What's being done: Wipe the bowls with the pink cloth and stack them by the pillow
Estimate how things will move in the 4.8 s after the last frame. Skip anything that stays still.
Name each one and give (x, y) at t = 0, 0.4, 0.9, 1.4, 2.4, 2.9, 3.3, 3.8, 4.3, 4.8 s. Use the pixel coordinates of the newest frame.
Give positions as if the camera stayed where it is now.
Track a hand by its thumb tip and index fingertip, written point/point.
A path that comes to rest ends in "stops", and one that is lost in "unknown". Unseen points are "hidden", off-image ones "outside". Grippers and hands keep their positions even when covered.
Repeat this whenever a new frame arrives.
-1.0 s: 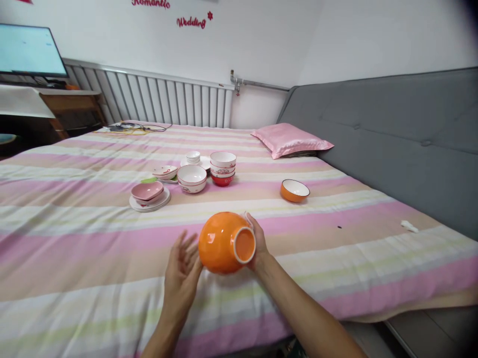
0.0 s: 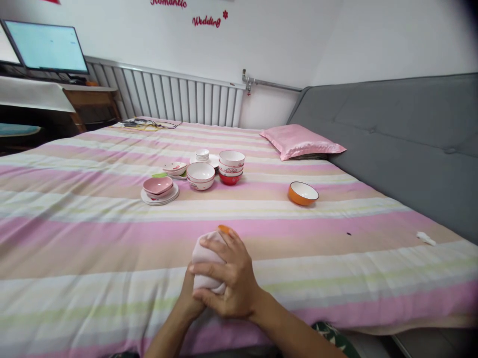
orange bowl with white inside: (226, 254) (226, 256) (234, 248) (241, 241) (225, 257) (209, 265) (242, 243) (221, 254) (203, 237) (215, 252)
pink cloth: (208, 262) (232, 226) (214, 246) (252, 215) (232, 228) (213, 242) (248, 217) (225, 231) (227, 234) (232, 235)
right hand: (194, 296)/(190, 270) (235, 220)/(223, 223) (208, 261)/(201, 244) (256, 206)/(245, 208) (237, 219)/(221, 225) (205, 254)/(201, 238) (252, 210)/(241, 209) (219, 239)/(215, 227) (226, 245)/(226, 222) (233, 222)/(226, 215)

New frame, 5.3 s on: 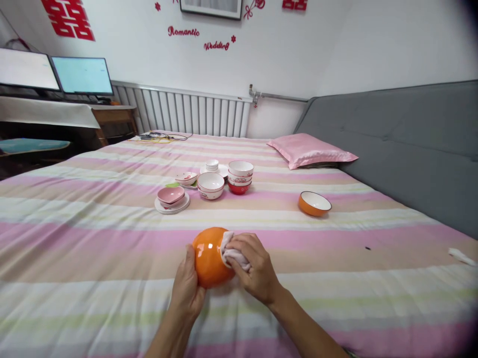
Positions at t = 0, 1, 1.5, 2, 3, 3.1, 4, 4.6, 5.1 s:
orange bowl with white inside: (213, 257) (207, 258) (232, 266) (210, 253) (214, 244) (213, 240) (212, 255) (214, 253) (224, 245)
pink cloth: (233, 252) (230, 251) (244, 244) (226, 285) (209, 269) (208, 263) (255, 253) (242, 272) (229, 291)
left hand: (194, 243)/(207, 240) (186, 248)/(203, 241) (213, 262)/(225, 278) (180, 252)/(197, 237) (192, 250)/(218, 242) (201, 254)/(219, 245) (181, 248)/(194, 233) (231, 284)/(233, 274) (195, 252)/(204, 241)
right hand: (232, 258)/(225, 247) (227, 262)/(224, 242) (239, 227)/(230, 225) (243, 247)/(222, 244) (206, 292)/(196, 272) (207, 288)/(197, 270) (257, 227)/(246, 237) (240, 256)/(233, 242) (241, 254)/(229, 254)

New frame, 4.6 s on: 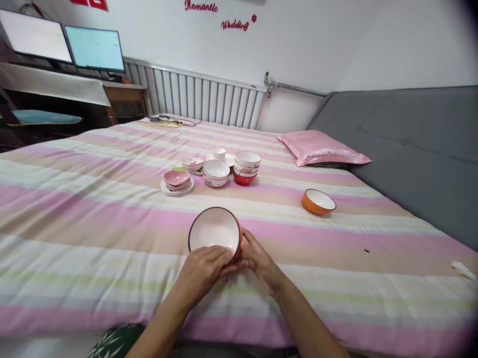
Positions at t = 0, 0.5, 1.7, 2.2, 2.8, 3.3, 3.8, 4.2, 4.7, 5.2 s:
orange bowl with white inside: (214, 235) (224, 229) (217, 255) (208, 240) (198, 235) (221, 253) (216, 256) (219, 262) (223, 262) (216, 258)
pink cloth: (239, 256) (226, 271) (232, 230) (217, 264) (245, 250) (260, 221) (235, 249) (232, 248) (240, 248) (244, 229)
left hand: (228, 265)/(230, 256) (196, 231)/(206, 223) (214, 245)/(211, 229) (207, 249)/(195, 222) (184, 234)/(184, 223) (214, 250)/(211, 230) (222, 262)/(224, 239) (223, 272)/(226, 235) (218, 277)/(223, 236) (206, 264)/(207, 229)
right hand: (240, 240)/(233, 227) (240, 239)/(228, 237) (229, 246)/(218, 239) (216, 264)/(209, 238) (254, 246)/(245, 242) (271, 223)/(264, 213) (251, 260)/(227, 245) (239, 254)/(215, 246) (235, 246)/(226, 237) (232, 230)/(232, 220)

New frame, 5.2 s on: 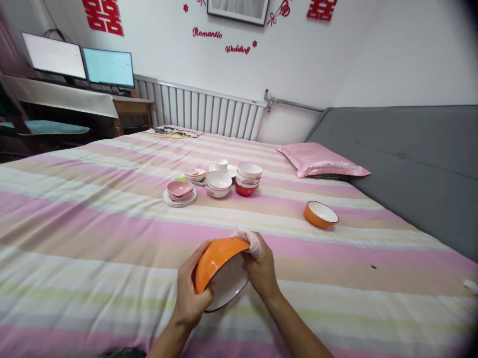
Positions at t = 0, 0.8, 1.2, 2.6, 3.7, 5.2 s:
orange bowl with white inside: (222, 272) (225, 273) (213, 262) (205, 258) (203, 256) (226, 267)
pink cloth: (250, 243) (251, 245) (241, 263) (252, 258) (278, 247) (243, 257)
left hand: (212, 280)/(213, 242) (213, 278)/(216, 243) (198, 267)/(199, 236) (190, 259)/(195, 241) (188, 257)/(190, 240) (217, 273)/(216, 250)
right hand: (239, 244)/(238, 233) (242, 249)/(234, 236) (228, 248)/(223, 241) (252, 232)/(252, 237) (298, 211)/(297, 216) (236, 253)/(236, 243)

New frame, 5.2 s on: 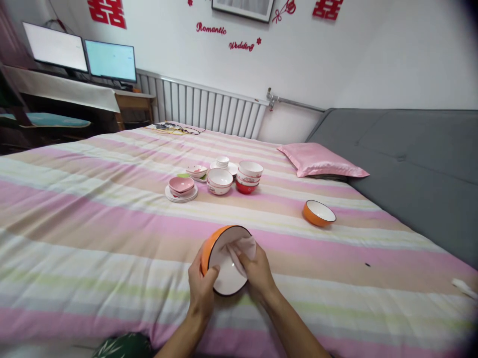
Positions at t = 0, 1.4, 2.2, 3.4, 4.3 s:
orange bowl with white inside: (227, 260) (234, 244) (230, 266) (224, 247) (198, 241)
pink cloth: (243, 252) (258, 236) (235, 234) (246, 240) (230, 261)
left hand: (218, 265)/(218, 244) (223, 254)/(215, 225) (219, 280)/(226, 244) (210, 246)/(211, 226) (185, 243)/(187, 241)
right hand: (237, 248)/(236, 238) (248, 238)/(245, 225) (240, 246)/(232, 233) (239, 236)/(234, 231) (226, 244)/(224, 246)

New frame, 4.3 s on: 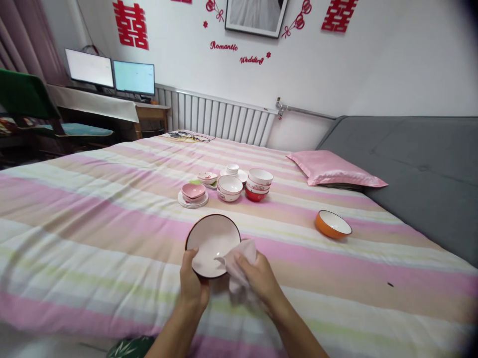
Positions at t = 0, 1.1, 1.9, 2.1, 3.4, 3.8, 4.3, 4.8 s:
orange bowl with white inside: (213, 246) (286, 217) (344, 213) (337, 214) (334, 218) stops
pink cloth: (240, 268) (246, 246) (246, 246) (246, 246) (246, 246) (246, 246) (246, 246) (241, 250)
white bowl with red rim: (261, 177) (261, 177) (261, 177) (261, 177) (255, 174) (258, 162) (195, 234) (195, 236)
left hand: (199, 247)/(201, 245) (230, 243)/(236, 233) (225, 238)/(225, 237) (224, 239)/(224, 238) (214, 239)/(218, 240) unknown
right hand: (238, 250)/(235, 252) (300, 230)/(296, 229) (346, 215)/(347, 219) (343, 217)/(344, 221) (255, 181)/(257, 177) (254, 174)/(255, 173) (202, 257)/(195, 265) (245, 249)/(251, 244)

